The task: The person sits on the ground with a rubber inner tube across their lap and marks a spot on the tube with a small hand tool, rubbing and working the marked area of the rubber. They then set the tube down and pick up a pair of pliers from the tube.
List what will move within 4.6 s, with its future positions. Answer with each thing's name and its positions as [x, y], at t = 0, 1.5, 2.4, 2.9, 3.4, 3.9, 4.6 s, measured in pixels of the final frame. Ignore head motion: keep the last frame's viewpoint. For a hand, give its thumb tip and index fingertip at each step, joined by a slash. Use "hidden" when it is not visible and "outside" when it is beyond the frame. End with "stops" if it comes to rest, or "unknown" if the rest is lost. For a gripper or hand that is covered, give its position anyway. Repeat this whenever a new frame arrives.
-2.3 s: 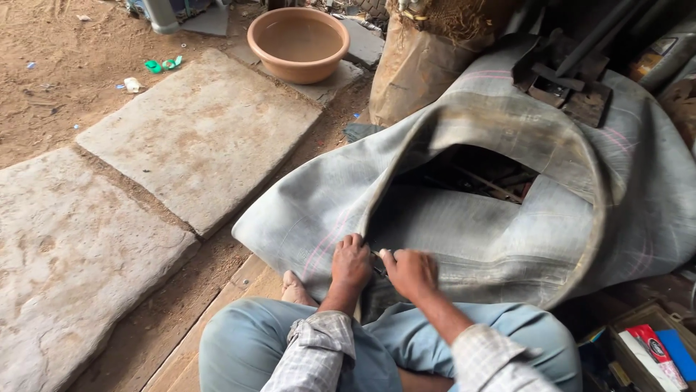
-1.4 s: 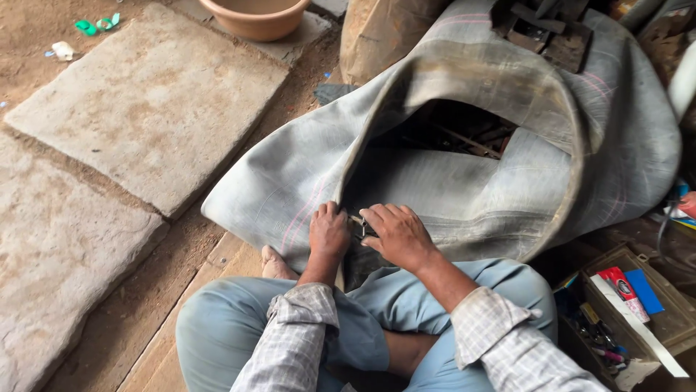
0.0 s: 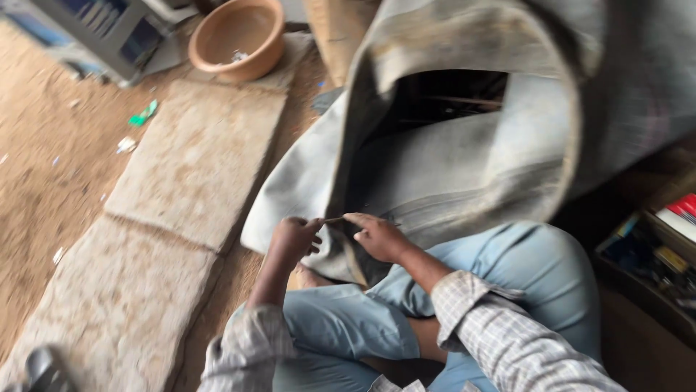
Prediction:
large grey rubber inner tube: [457, 147] [463, 133] [459, 140] [459, 141] [463, 140] [464, 137] [451, 142]
left hand: [320, 219]/[317, 235] [343, 232]/[335, 233] [344, 240]/[334, 239] [334, 226]/[356, 261] [344, 233]/[347, 246] [348, 249]/[345, 264] [357, 256]/[337, 254]
right hand: [357, 234]/[345, 215] [352, 236]/[344, 219] [352, 229]/[351, 223] [351, 231]/[349, 224] [351, 237]/[345, 231] [347, 245]/[345, 241] [350, 238]/[346, 233]

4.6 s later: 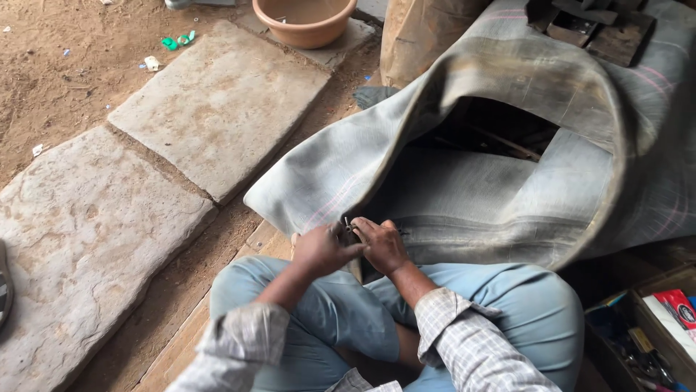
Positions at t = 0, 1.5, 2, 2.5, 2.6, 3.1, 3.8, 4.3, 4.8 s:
bunch of small metal valve tools: [403, 231] hidden [365, 214] [368, 230] [367, 233] [379, 242] [377, 234] [382, 232] [387, 236]
left hand: [362, 250]/[341, 242] [356, 246]/[366, 231] [351, 235]/[345, 205] [374, 226]/[370, 222] stops
right hand: [356, 231]/[354, 224] [364, 237]/[368, 237] [369, 218]/[368, 197] [369, 242]/[384, 227] [368, 243]/[382, 229] [383, 249]/[395, 239] [384, 217]/[395, 230] [399, 217]/[380, 245] [395, 226]/[386, 237]

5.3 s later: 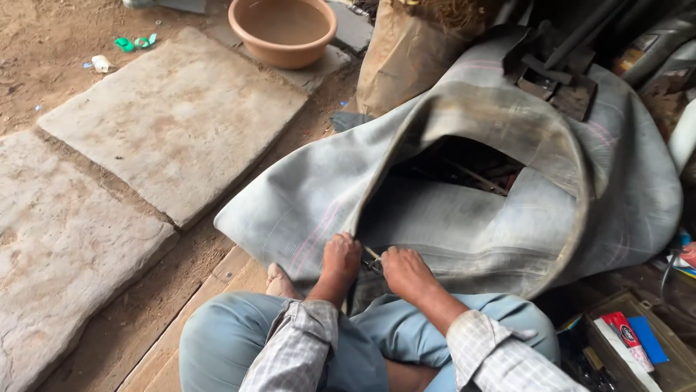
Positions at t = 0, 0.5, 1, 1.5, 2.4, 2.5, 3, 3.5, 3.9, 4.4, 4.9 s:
large grey rubber inner tube: [468, 201] [480, 198] [478, 202] [488, 195] [478, 198] [479, 199] [481, 197] [471, 197] [467, 195] [472, 195] [473, 195]
left hand: [358, 245]/[353, 249] [378, 255]/[378, 239] [376, 265]/[367, 260] [358, 247]/[352, 263] [368, 250]/[364, 260] [378, 260]/[369, 254] [369, 247]/[361, 257] [373, 250]/[373, 241] [376, 257]/[382, 246] [379, 253]/[384, 245] [380, 252]/[381, 244]
right hand: [389, 264]/[391, 264] [373, 265]/[373, 235] [374, 254]/[364, 241] [366, 258]/[361, 245] [368, 256]/[362, 242] [366, 259]/[362, 249] [371, 255]/[363, 243] [387, 245]/[374, 259] [381, 252]/[387, 248] [379, 254]/[379, 251] [389, 254]/[385, 246]

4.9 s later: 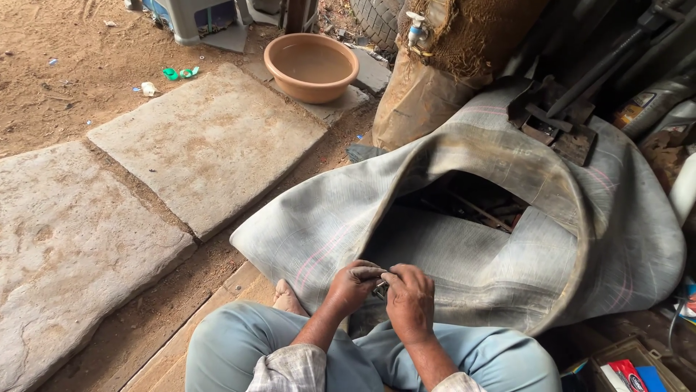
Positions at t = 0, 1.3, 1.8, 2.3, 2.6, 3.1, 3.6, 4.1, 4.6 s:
right hand: [389, 281]/[386, 273] [382, 280]/[385, 275] [383, 288]/[402, 264] [394, 285]/[388, 275] [390, 276]/[399, 283] [383, 288]/[383, 278] [387, 291]/[394, 286] [382, 286]/[393, 299] [385, 289]/[387, 269]

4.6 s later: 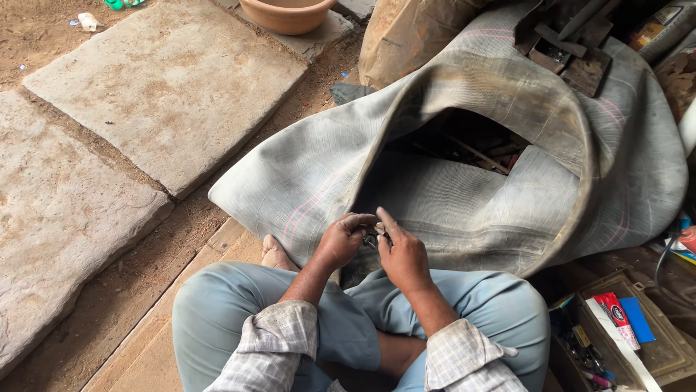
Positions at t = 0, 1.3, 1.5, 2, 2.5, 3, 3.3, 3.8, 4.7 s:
large grey rubber inner tube: [468, 177] [469, 178] [468, 178] [470, 178] [480, 182] [476, 190] [463, 192] [445, 186] [476, 186]
bunch of small metal valve tools: [370, 240] [370, 240] [370, 240] [370, 240] [370, 240] [370, 240] [370, 240] [379, 255] [356, 231]
small metal valve fitting: [381, 228] [375, 230] [416, 213] [438, 218] [464, 223] [495, 230] [394, 231] hidden hidden
left hand: [365, 229]/[373, 217] [366, 232]/[374, 222] [367, 232]/[374, 221] [367, 223]/[364, 213] [351, 204]/[350, 197] [372, 223]/[370, 217] [354, 211]/[366, 216] [362, 213]/[364, 206] [317, 207]/[321, 203]
right hand: [378, 237]/[379, 216] [383, 237]/[381, 228] [410, 217]/[407, 210] [557, 277]/[559, 268] [561, 282]/[562, 273] [513, 238]/[511, 228] [393, 231]/[392, 228] [395, 250]/[395, 241] [378, 232]/[375, 232]

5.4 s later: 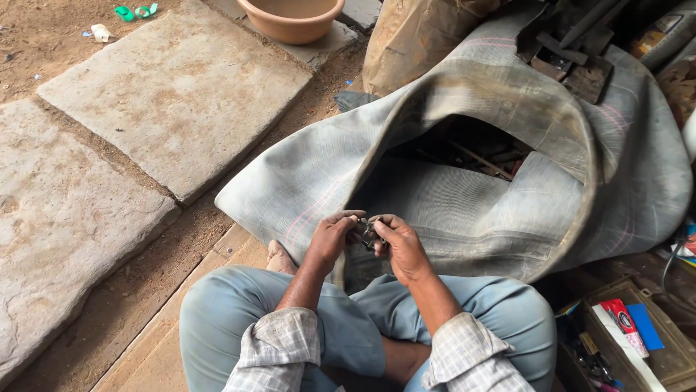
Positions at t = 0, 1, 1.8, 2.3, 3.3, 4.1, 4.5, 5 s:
bunch of small metal valve tools: [368, 233] [371, 239] [369, 239] [372, 238] [374, 231] [378, 234] [379, 243] [378, 234]
left hand: [353, 218]/[364, 214] [365, 220]/[367, 219] [370, 225]/[368, 222] [373, 229]/[371, 225] [366, 224]/[376, 223] [375, 231]/[374, 229] stops
right hand: [378, 223]/[373, 224] [375, 220]/[372, 215] [379, 245]/[372, 210] [376, 237]/[376, 221] [373, 234]/[380, 226] [375, 241]/[380, 227] [386, 246]/[376, 218] [379, 246]/[380, 217]

